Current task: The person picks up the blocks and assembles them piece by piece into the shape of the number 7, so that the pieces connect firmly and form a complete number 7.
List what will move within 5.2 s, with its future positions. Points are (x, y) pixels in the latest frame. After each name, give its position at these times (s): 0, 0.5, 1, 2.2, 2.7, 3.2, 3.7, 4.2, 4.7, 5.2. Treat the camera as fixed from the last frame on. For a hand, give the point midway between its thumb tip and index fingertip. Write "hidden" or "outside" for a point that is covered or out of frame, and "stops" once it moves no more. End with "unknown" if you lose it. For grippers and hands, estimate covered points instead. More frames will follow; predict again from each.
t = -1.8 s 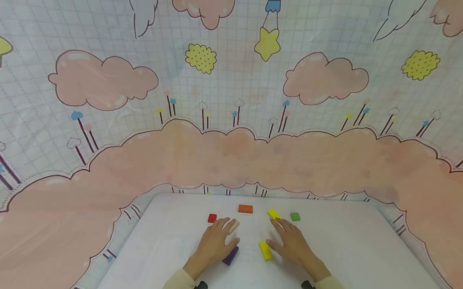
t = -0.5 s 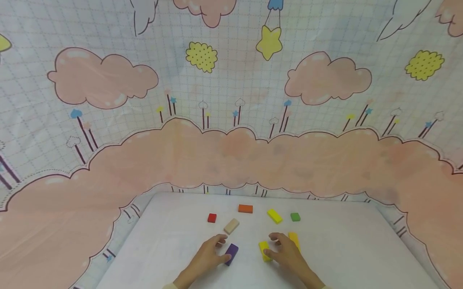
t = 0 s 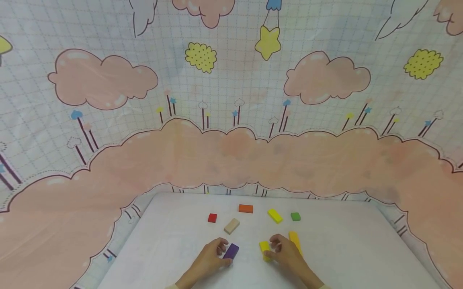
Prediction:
purple block: (231, 253) (230, 253) (230, 254) (232, 253) (237, 254) (239, 258) (240, 260) (243, 261) stops
short yellow block: (265, 250) (266, 249) (267, 249) (273, 243) (274, 240) (270, 244) (267, 245) (264, 246) (261, 249) (260, 249)
left hand: (226, 253) (226, 255) (226, 256) (228, 255) (233, 257) (234, 260) (236, 263) (239, 264) stops

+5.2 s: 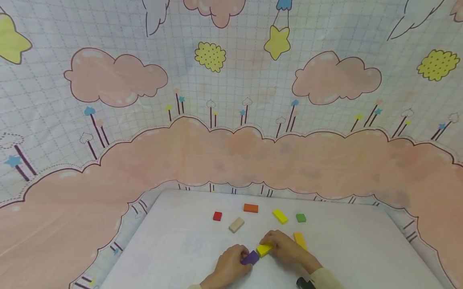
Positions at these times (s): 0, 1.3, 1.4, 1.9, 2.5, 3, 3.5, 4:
purple block: (250, 259) (251, 260) (251, 260) (251, 260) (252, 260) (253, 261) (256, 264) (258, 266)
right hand: (259, 247) (268, 243) (268, 244) (266, 245) (263, 245) stops

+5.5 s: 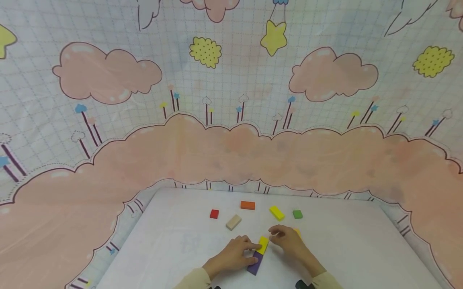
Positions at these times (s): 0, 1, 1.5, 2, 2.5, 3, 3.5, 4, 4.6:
right hand: (264, 234) (278, 214) (277, 211) stops

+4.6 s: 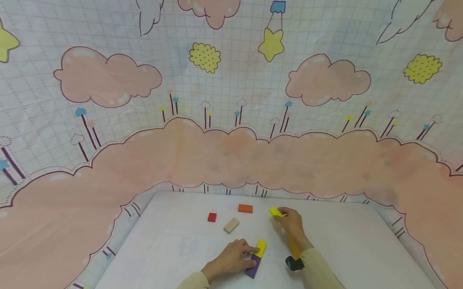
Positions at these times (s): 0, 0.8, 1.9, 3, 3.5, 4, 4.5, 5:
short yellow block: (278, 213) (279, 214) (281, 225) (277, 231) (274, 233) (272, 234) stops
right hand: (272, 213) (273, 215) (275, 224) (270, 232) (266, 233) (266, 234) (266, 237) (264, 238)

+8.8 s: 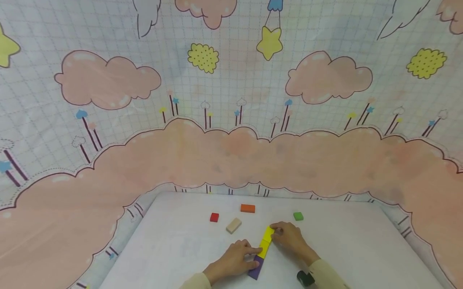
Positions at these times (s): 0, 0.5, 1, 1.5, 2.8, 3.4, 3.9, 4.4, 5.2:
right hand: (266, 231) (266, 232) (265, 233) (265, 233) (265, 235) (265, 236) (269, 228) (278, 227) (292, 235)

